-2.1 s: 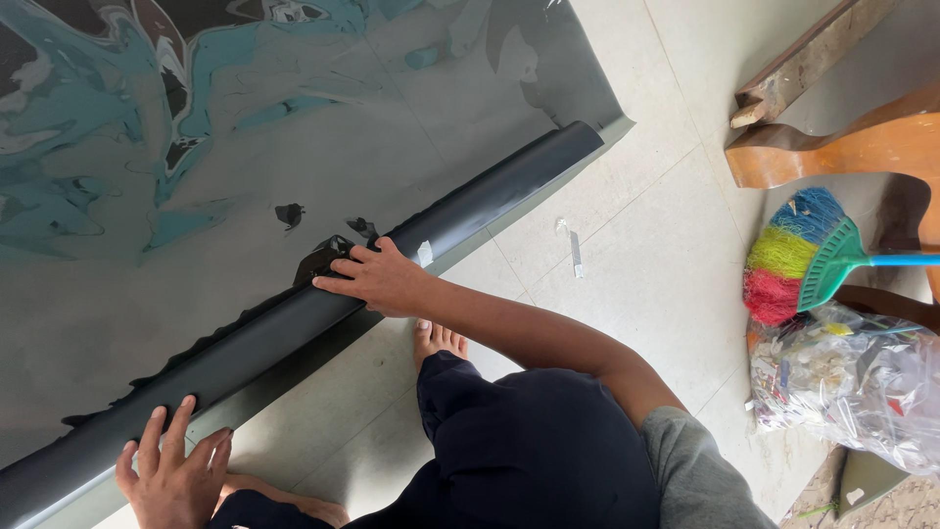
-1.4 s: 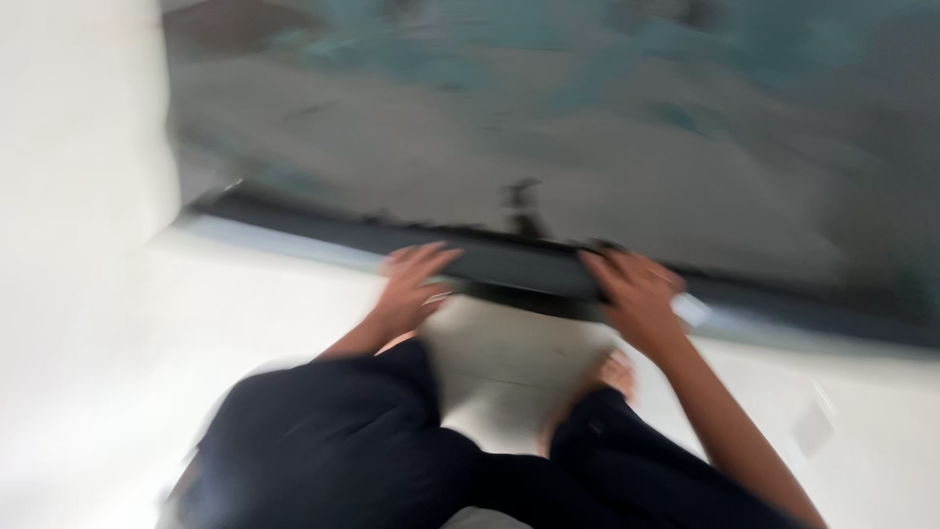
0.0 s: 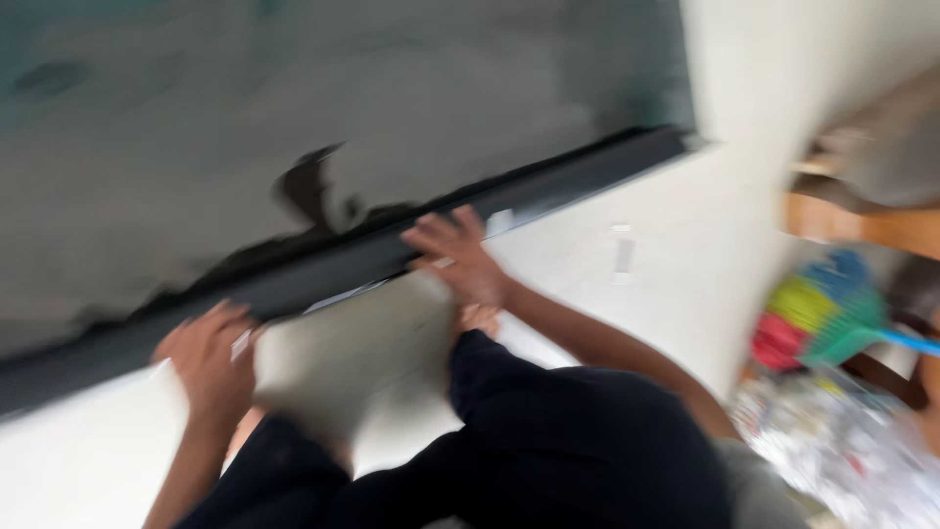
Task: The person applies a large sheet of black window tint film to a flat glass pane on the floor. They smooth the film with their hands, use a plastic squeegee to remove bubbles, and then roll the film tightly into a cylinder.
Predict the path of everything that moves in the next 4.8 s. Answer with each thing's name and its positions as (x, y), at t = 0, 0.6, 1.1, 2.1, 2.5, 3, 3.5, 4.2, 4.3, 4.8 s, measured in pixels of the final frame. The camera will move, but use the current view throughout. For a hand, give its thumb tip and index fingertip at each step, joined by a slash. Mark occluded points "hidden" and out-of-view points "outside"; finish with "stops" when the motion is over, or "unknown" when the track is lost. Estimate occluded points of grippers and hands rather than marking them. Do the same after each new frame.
black window tint film: (323, 169) (286, 221) (331, 215) (349, 176) (358, 133) (363, 166) (288, 182) (257, 186) (291, 180) (266, 183)
left hand: (252, 335)/(247, 332) (245, 324)/(237, 326) (327, 305)/(319, 297) (318, 267)/(311, 268) (304, 243)/(303, 247) (294, 232)/(290, 234) (290, 222)/(286, 222) (286, 215)/(284, 220) stops
right hand: (432, 267)/(409, 261) (415, 265)/(424, 262) (421, 259)/(429, 257) (498, 227)/(505, 208) (510, 180)/(509, 175) (509, 176)/(512, 168) (428, 235)/(419, 201) (395, 252)/(374, 197) stops

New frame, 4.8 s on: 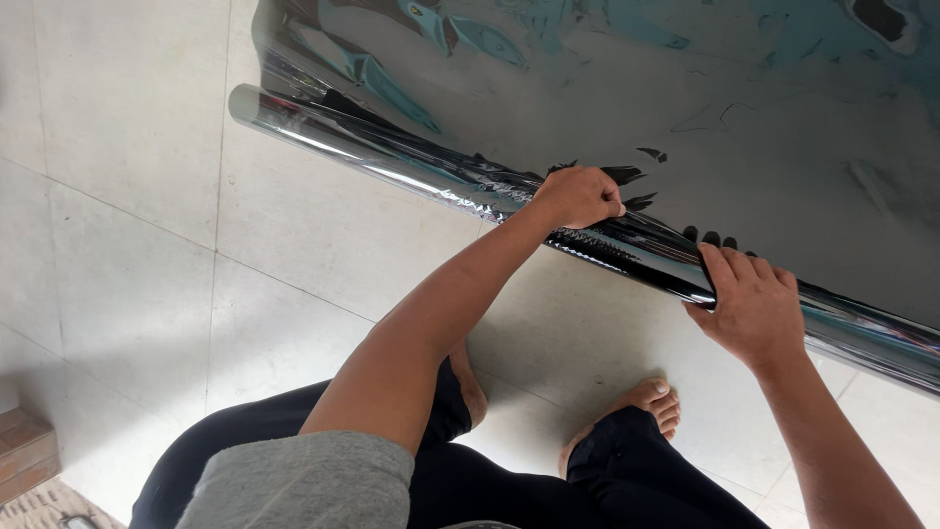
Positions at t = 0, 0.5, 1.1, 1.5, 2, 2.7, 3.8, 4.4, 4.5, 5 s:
black window tint film: (632, 176) (761, 202) (760, 216) (755, 231) (722, 206) (735, 173) (701, 159) (749, 198) (744, 201) (679, 210)
right hand: (689, 306)/(707, 244) (714, 309)/(747, 249) outside outside (931, 332)/(927, 316) outside (686, 285)/(712, 241) outside outside (923, 341)/outside

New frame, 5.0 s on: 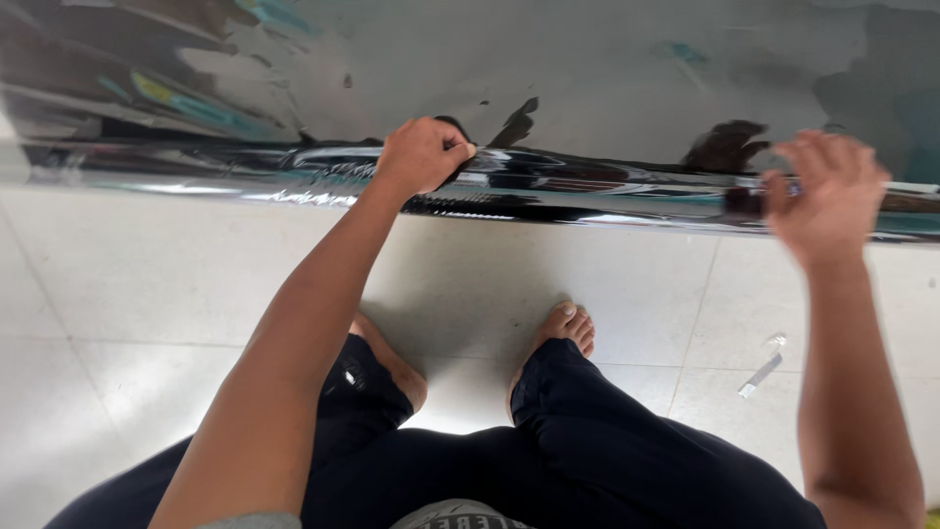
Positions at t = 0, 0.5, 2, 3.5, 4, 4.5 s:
black window tint film: (529, 132) (470, 113) (479, 189) (506, 184) (487, 166) (499, 206)
left hand: (472, 150)/(463, 155) (462, 147)/(454, 151) (473, 192)/(460, 137) (472, 252)/(460, 212) (498, 181)/(469, 130) (515, 214)/(499, 161)
right hand: (764, 182)/(777, 164) (535, 226)/(524, 166) (561, 270)/(545, 216) (561, 259)/(547, 208) (555, 250)/(543, 202) (561, 286)/(556, 239)

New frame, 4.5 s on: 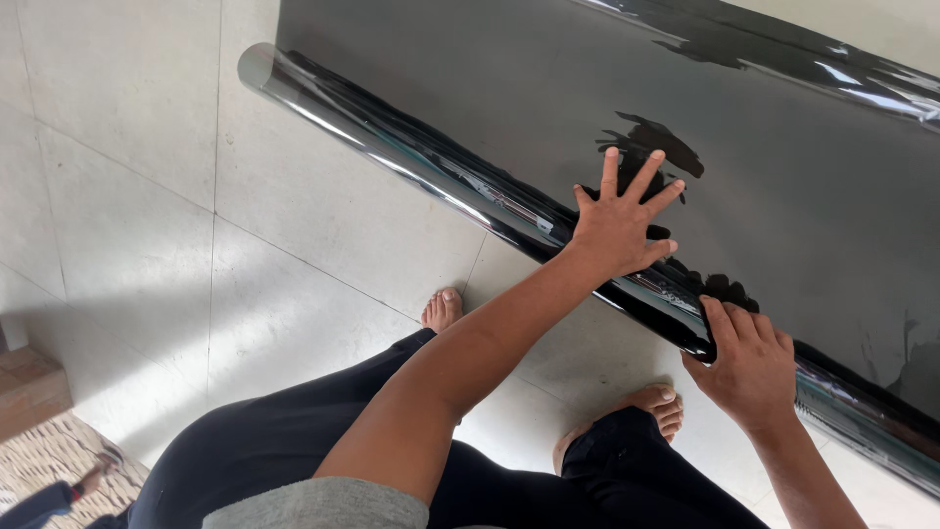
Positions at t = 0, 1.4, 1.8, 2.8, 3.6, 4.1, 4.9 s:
black window tint film: (654, 235) (672, 261) (665, 269) (649, 248) (656, 254) (662, 266) (698, 240)
left hand: (670, 251)/(678, 185) (658, 227)/(684, 171) (653, 225)/(688, 170) (648, 224)/(677, 168) (654, 225)/(683, 171) (658, 219)/(684, 166) (699, 221)/(679, 148)
right hand: (686, 351)/(707, 298) (696, 354)/(708, 298) (695, 354)/(705, 302) (687, 360)/(700, 294) (691, 363)/(701, 295) (693, 362)/(708, 293) (745, 307)/(771, 274)

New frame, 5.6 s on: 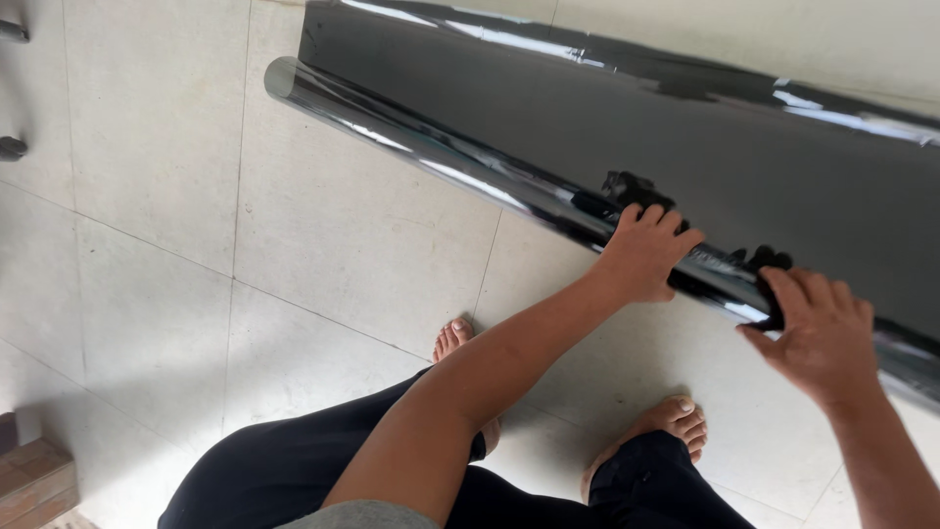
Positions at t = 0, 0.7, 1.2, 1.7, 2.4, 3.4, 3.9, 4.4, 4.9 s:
black window tint film: (683, 220) (702, 305) (760, 282) (714, 267) (760, 242) (655, 311) (622, 339) (633, 339) (641, 346)
left hand: (661, 293)/(694, 240) (632, 357)/(678, 318) (678, 335)/(727, 301) (690, 312)/(741, 277) (740, 245)/(800, 208) (619, 323)/(641, 270) (525, 334)/(551, 284) (657, 373)/(703, 330) (650, 378)/(698, 333)
right hand: (740, 337)/(769, 276) (699, 391)/(734, 336) (780, 367)/(815, 332) (780, 352)/(798, 333) (805, 311)/(845, 243) (692, 362)/(695, 292) (763, 427)/(771, 367) (905, 474)/outside (935, 502)/outside

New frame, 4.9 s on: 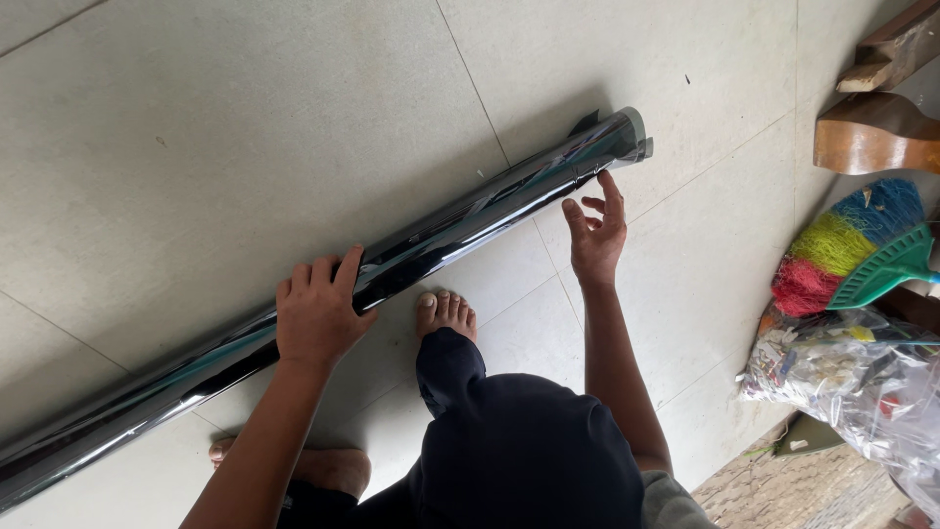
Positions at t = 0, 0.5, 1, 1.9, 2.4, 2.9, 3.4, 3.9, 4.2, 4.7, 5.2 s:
black window tint film: (331, 301) (323, 309) (314, 314) (314, 315) (312, 313) (308, 312) (310, 321) (307, 314) (312, 316) (328, 332) (320, 323)
right hand: (561, 203)/(599, 173) (548, 206)/(557, 189) (556, 185)/(555, 189) (551, 199)/(557, 186) (572, 198)/(595, 188) (563, 188)/(566, 177) (553, 184)/(564, 192) (547, 185)/(556, 171) (567, 183)/(559, 179) (574, 207)/(573, 196) (567, 211)/(561, 207)

